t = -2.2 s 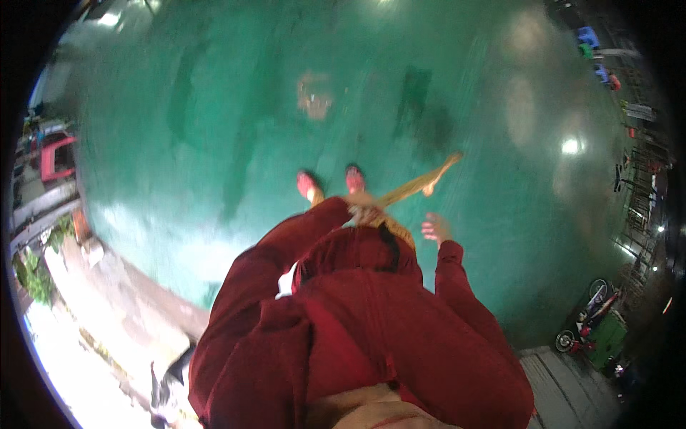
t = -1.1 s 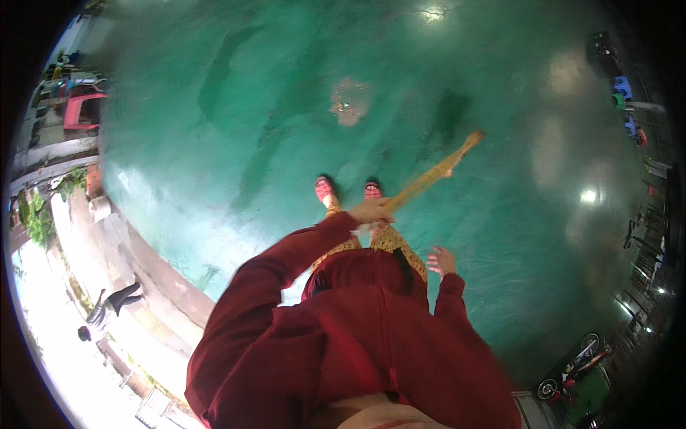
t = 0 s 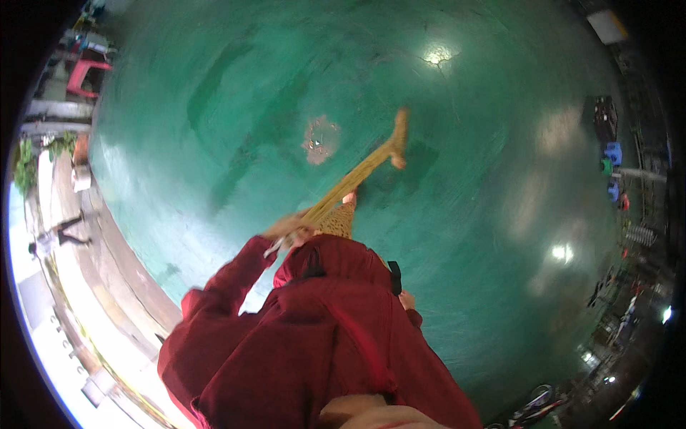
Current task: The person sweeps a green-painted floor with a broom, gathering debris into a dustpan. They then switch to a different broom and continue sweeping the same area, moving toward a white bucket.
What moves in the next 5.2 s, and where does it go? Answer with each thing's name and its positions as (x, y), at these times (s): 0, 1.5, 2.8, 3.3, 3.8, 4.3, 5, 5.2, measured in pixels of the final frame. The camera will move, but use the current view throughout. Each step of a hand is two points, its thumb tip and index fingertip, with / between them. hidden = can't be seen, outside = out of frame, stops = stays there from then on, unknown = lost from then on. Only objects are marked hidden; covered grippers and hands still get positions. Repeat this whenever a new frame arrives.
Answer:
grass broom with yellow handle: (352, 181) (347, 173) (331, 196) (358, 252) (353, 219) (322, 228) (327, 351) (310, 339)
left hand: (318, 226)/(324, 211) (394, 242)/(380, 238) (366, 244)/(348, 235) (429, 252)/(413, 260) (389, 218)/(384, 220) (358, 247)/(360, 245) (330, 331)/(334, 333) (304, 325)/(309, 327)
right hand: (403, 287)/(402, 283) (455, 129)/(447, 128) (433, 111)/(433, 113) (423, 95)/(416, 97) (433, 81)/(428, 83) (386, 112)/(383, 114) (287, 117)/(290, 118) (208, 175)/(209, 173)

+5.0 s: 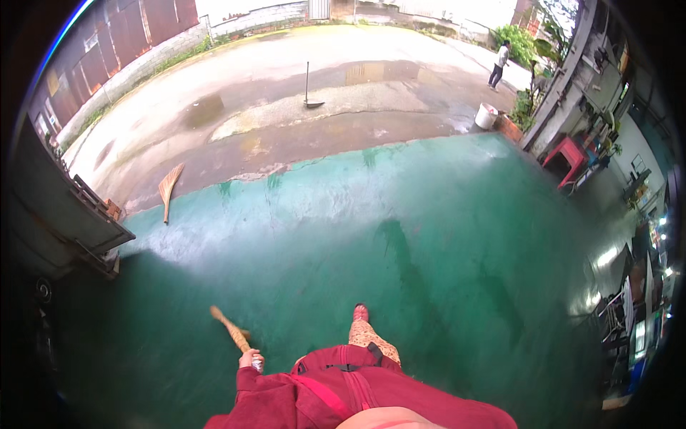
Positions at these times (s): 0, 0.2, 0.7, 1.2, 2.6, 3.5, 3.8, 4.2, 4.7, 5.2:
grass broom with yellow handle: (237, 336) (255, 325) (279, 225) (280, 121) (266, 67) (270, 77) (269, 78) (269, 80) (288, 61) (328, 64)
gray long-handled dustpan: (312, 103) (312, 103) (312, 103) (312, 103) (312, 103) (313, 109) (314, 112) (313, 111) (318, 119) (304, 161)
left hand: (256, 352)/(252, 354) (272, 328)/(268, 332) (274, 240)/(271, 242) (268, 131)/(267, 133) (265, 73)/(264, 74) (260, 78)/(259, 79) (260, 76)/(260, 79) (264, 81)/(263, 82) (287, 56)/(287, 58) (329, 59)/(328, 59)
right hand: (454, 396)/(451, 397) (449, 315)/(449, 317) (378, 187)/(374, 187) (398, 214)/(396, 217) (332, 104)/(332, 103) (306, 65)/(311, 68) (304, 67)/(312, 71) (313, 68)/(312, 72) (307, 72)/(305, 74) (288, 90)/(287, 92)

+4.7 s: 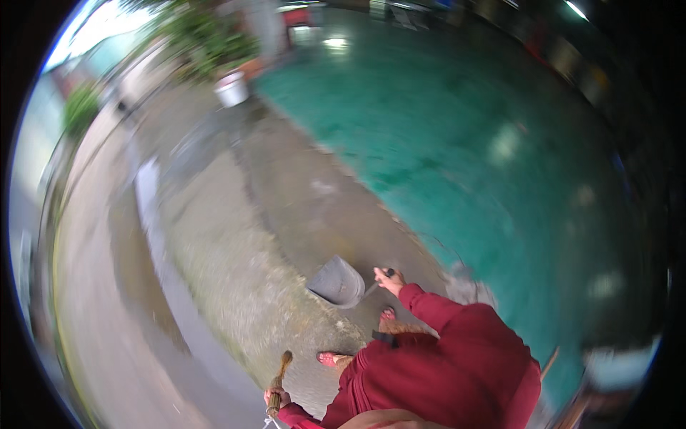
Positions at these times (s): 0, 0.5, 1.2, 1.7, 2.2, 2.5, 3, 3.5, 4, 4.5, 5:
grass broom with yellow handle: (279, 381) (319, 228) (478, 102) (508, 83) (530, 79) (535, 84) (524, 83) (525, 101) (543, 114) (541, 112) (532, 95)
gray long-handled dustpan: (339, 283) (463, 239) (493, 255) (516, 222) (539, 175) (542, 159) (538, 152) stops
left hand: (260, 391)/(264, 389) (300, 227)/(299, 231) (475, 110)/(474, 111) (507, 88)/(504, 88) (530, 83)/(527, 82) (536, 89)/(534, 89) (527, 88)/(524, 88) (531, 106)/(527, 105) (546, 113)/(541, 113) (544, 112)/(539, 112) (536, 96)/(531, 96)
right hand: (377, 269)/(377, 277) (509, 227)/(505, 235) (550, 219)/(547, 223) (561, 179)/(560, 183) (577, 139)/(575, 142) (574, 123)/(573, 126) (568, 120)/(569, 122) (563, 119)/(563, 120) (560, 118)/(560, 119) (557, 118)/(558, 119) (563, 121)/(564, 122)

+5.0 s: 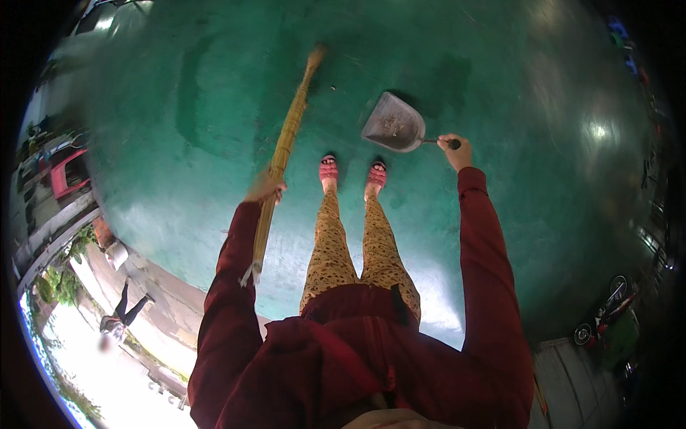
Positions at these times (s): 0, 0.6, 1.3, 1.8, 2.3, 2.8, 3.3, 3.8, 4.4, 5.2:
grass broom with yellow handle: (285, 145) (353, 195) (310, 86) (352, 175) (355, 166) (304, 121) (371, 190) (373, 165) (381, 122) (411, 234)
gray long-handled dustpan: (394, 123) (420, 130) (413, 123) (429, 132) (437, 132) (431, 171) (437, 174) (445, 178) (449, 212) (415, 272)
left hand: (286, 186)/(281, 166) (334, 242)/(331, 221) (309, 118)/(306, 103) (314, 241)/(315, 209) (336, 204)/(343, 184) (291, 162)/(291, 148) (329, 239)/(333, 210) (354, 201)/(354, 181) (359, 150)/(359, 137) (372, 235)/(382, 221)
right hand: (439, 141)/(442, 140) (455, 159)/(457, 157) (452, 153)/(455, 151) (455, 158)/(458, 156) (446, 155)/(448, 151) (436, 193)/(439, 193) (448, 206)/(451, 205) (445, 208)/(449, 207) (445, 258)/(446, 257) (393, 294)/(394, 293)

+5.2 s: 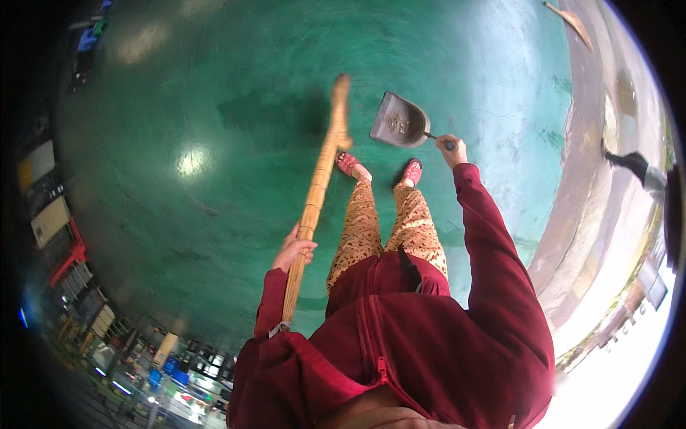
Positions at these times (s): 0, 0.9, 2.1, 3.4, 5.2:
grass broom with yellow handle: (319, 184) (345, 183) (567, 55) (629, 107) (597, 27)
gray long-handled dustpan: (401, 121) (452, 151) (569, 212) (617, 155) hidden
left hand: (313, 245)/(309, 228) (337, 226)/(330, 219) (567, 48)/(566, 52) (628, 105)/(626, 105) (599, 33)/(600, 37)
right hand: (438, 144)/(439, 140) (471, 152)/(469, 157) (571, 254)/(566, 251) (626, 200)/(621, 198) (619, 105)/(616, 104)

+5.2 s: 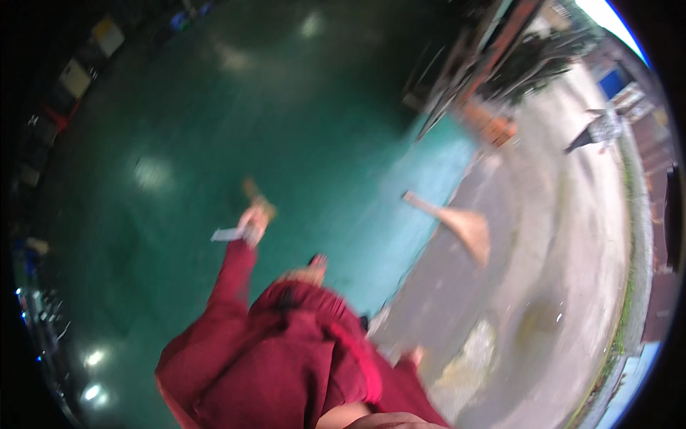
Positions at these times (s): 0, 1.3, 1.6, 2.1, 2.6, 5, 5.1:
grass broom with yellow handle: (258, 204) (303, 70) (327, 36) (375, 4) (416, 4) (476, 12) (476, 12)
left hand: (252, 211)/(249, 216) (308, 62)/(313, 64) (329, 29)/(336, 32) outside outside unknown
right hand: (411, 343)/(411, 341) (317, 13)/(315, 15) outside outside outside outside outside

